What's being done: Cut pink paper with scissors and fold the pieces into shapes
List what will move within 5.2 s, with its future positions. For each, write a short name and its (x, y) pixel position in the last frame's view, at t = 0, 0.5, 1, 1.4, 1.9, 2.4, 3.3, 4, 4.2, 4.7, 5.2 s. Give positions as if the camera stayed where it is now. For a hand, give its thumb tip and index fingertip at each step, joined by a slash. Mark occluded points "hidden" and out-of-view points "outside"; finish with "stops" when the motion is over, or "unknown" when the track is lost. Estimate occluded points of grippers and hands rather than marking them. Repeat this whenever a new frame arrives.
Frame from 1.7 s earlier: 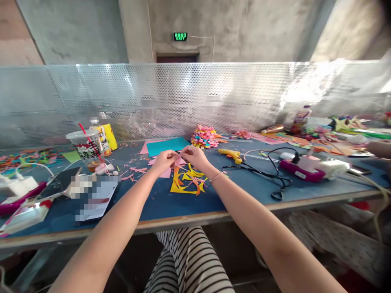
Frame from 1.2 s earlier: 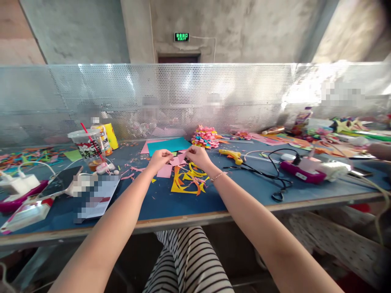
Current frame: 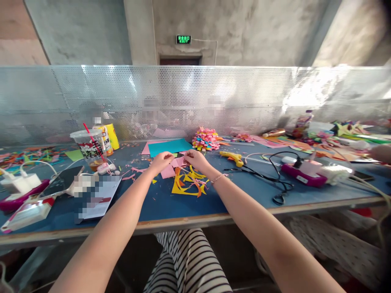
left hand: (174, 158)/(174, 158) (177, 156)/(175, 156) (177, 154)/(175, 156) (177, 156)/(174, 155) (176, 155)/(175, 156) (176, 155)/(176, 155) (179, 154)/(177, 156) (182, 157)/(180, 158) (177, 154)/(175, 154) stops
right hand: (185, 157)/(185, 158) (183, 156)/(179, 156) (182, 157)/(178, 157) (181, 157)/(181, 157) (181, 157)/(178, 160) (183, 160)/(176, 162) (180, 156)/(181, 159) (183, 155)/(179, 156) (183, 156)/(180, 148) (183, 156)/(178, 154) (183, 154)/(181, 155)

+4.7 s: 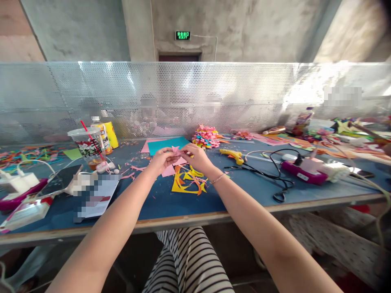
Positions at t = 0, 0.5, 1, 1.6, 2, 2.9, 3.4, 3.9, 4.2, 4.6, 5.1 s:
left hand: (176, 154)/(174, 151) (178, 154)/(176, 152) (181, 155)/(180, 152) (180, 154)/(177, 152) (181, 156)/(180, 156) (177, 150)/(178, 154) (177, 150)/(176, 149) (180, 154)/(178, 152) stops

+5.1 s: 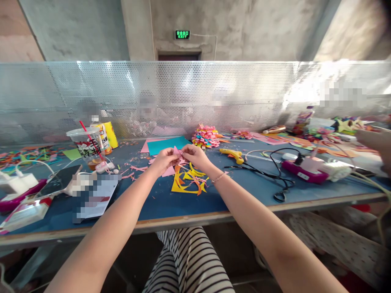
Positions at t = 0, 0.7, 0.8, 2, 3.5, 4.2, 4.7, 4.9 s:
left hand: (181, 155)/(179, 153) (180, 154)/(179, 154) (180, 154)/(179, 154) (179, 153)/(177, 153) (177, 150)/(175, 150) (175, 149)/(174, 149) (176, 149)/(174, 151) (178, 148)/(176, 152)

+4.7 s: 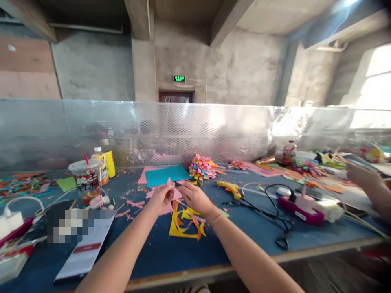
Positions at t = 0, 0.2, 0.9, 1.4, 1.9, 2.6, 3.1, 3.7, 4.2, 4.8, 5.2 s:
small pink paper piece: (170, 186) (172, 184) (174, 190) stops
left hand: (174, 185)/(172, 188) (177, 185)/(174, 190) (178, 192)/(178, 190) (176, 187)/(173, 184) (178, 189)/(176, 188) (179, 192)/(176, 189) (179, 191)/(175, 192) (176, 188)/(174, 188) (178, 188)/(175, 188) (181, 192)/(177, 192) (180, 192)/(177, 191)

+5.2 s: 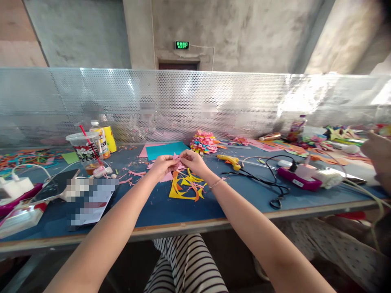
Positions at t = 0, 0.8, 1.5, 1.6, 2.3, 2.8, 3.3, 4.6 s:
left hand: (180, 160)/(177, 160) (178, 159)/(175, 159) (174, 155)/(173, 154) (174, 155)/(174, 154) (176, 156)/(173, 157) (180, 159)/(178, 161) stops
right hand: (181, 159)/(180, 159) (182, 158)/(179, 159) (182, 161)/(174, 157) (184, 162)/(175, 158) (185, 158)/(178, 157) (180, 157)/(184, 164) stops

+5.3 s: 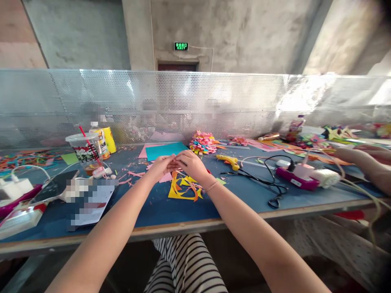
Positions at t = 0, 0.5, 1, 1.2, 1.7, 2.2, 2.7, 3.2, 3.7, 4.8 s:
left hand: (176, 155)/(177, 160) (181, 163)/(181, 165) (180, 164)/(181, 165) (180, 164)/(181, 165) (179, 161)/(180, 165) (179, 161)/(180, 166) (178, 161)/(179, 163) (179, 163)/(181, 165) (175, 162)/(178, 163) (179, 160)/(180, 163)

